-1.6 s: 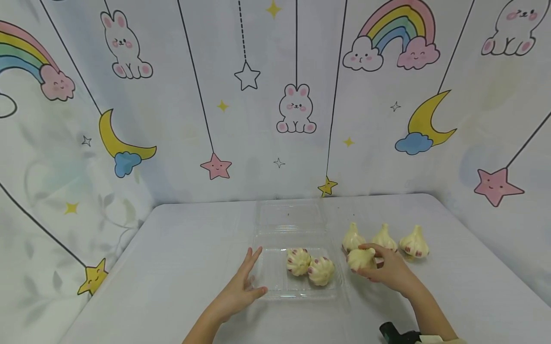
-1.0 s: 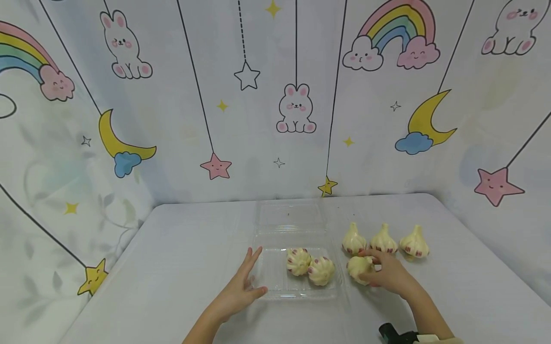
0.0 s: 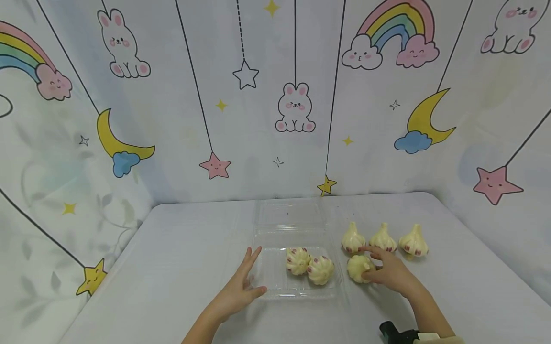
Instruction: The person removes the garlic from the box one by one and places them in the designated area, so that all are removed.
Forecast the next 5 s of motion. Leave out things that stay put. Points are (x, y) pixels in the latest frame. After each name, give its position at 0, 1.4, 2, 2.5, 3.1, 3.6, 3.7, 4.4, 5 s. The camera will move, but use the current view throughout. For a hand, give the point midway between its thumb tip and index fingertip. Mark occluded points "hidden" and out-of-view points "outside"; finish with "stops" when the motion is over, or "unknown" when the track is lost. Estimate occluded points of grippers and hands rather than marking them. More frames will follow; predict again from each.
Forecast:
right hand: (364, 264) (365, 246) (344, 245) (320, 246) (301, 251) (291, 252) (291, 252) (290, 254) (284, 258)

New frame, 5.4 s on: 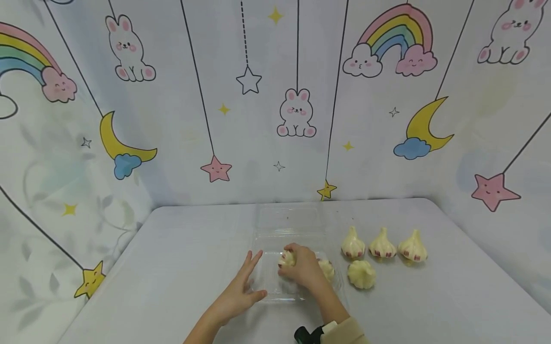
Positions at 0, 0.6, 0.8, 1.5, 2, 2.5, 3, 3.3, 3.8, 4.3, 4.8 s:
garlic bulb: (290, 262) (288, 263) (288, 264) (288, 263) (290, 261) (293, 260) (308, 255) (320, 254) (336, 249) (352, 247) (368, 247)
right hand: (284, 263) (284, 264) (283, 264) (284, 266) (285, 260) (286, 258) (302, 254) (315, 251) (332, 246) (348, 242) (365, 241)

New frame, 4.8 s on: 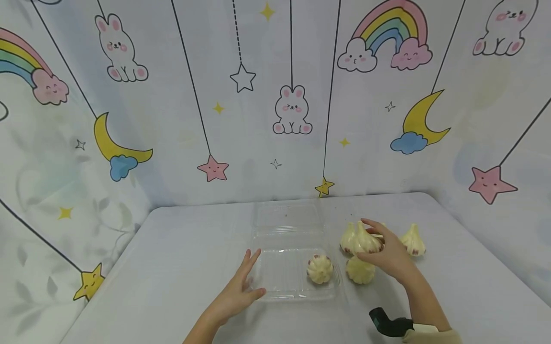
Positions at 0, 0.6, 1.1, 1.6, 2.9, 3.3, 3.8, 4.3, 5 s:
garlic bulb: (366, 243) (387, 243) (387, 248) (385, 256) (390, 259) stops
right hand: (362, 237) (383, 237) (386, 243) (385, 251) (389, 255) (388, 254) (390, 249) (383, 244) (364, 240)

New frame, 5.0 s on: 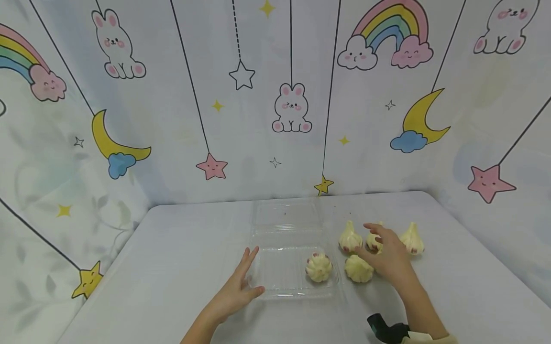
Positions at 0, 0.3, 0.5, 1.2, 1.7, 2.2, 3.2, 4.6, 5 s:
garlic bulb: (319, 267) (319, 267) (319, 267) (319, 267) (317, 268) (310, 265) (305, 268) (308, 258) (320, 251)
right hand: (363, 239) (352, 238) (344, 240) (325, 246) (312, 253) (307, 257) (304, 269) (304, 258) (314, 250)

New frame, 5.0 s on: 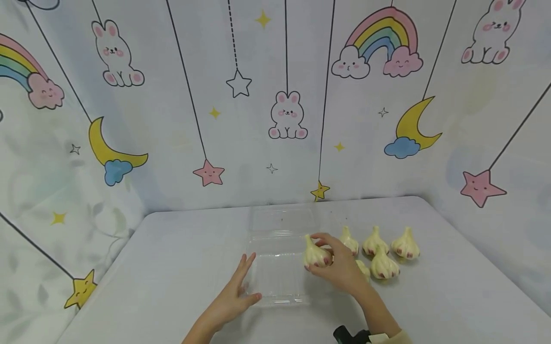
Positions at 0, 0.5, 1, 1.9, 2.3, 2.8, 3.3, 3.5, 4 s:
garlic bulb: (316, 255) (333, 252) (358, 247) (408, 245) (414, 252) (412, 259) (411, 264) (411, 264) (413, 268)
right hand: (310, 255) (327, 247) (355, 241) (405, 239) (414, 245) (413, 251) (412, 257) stops

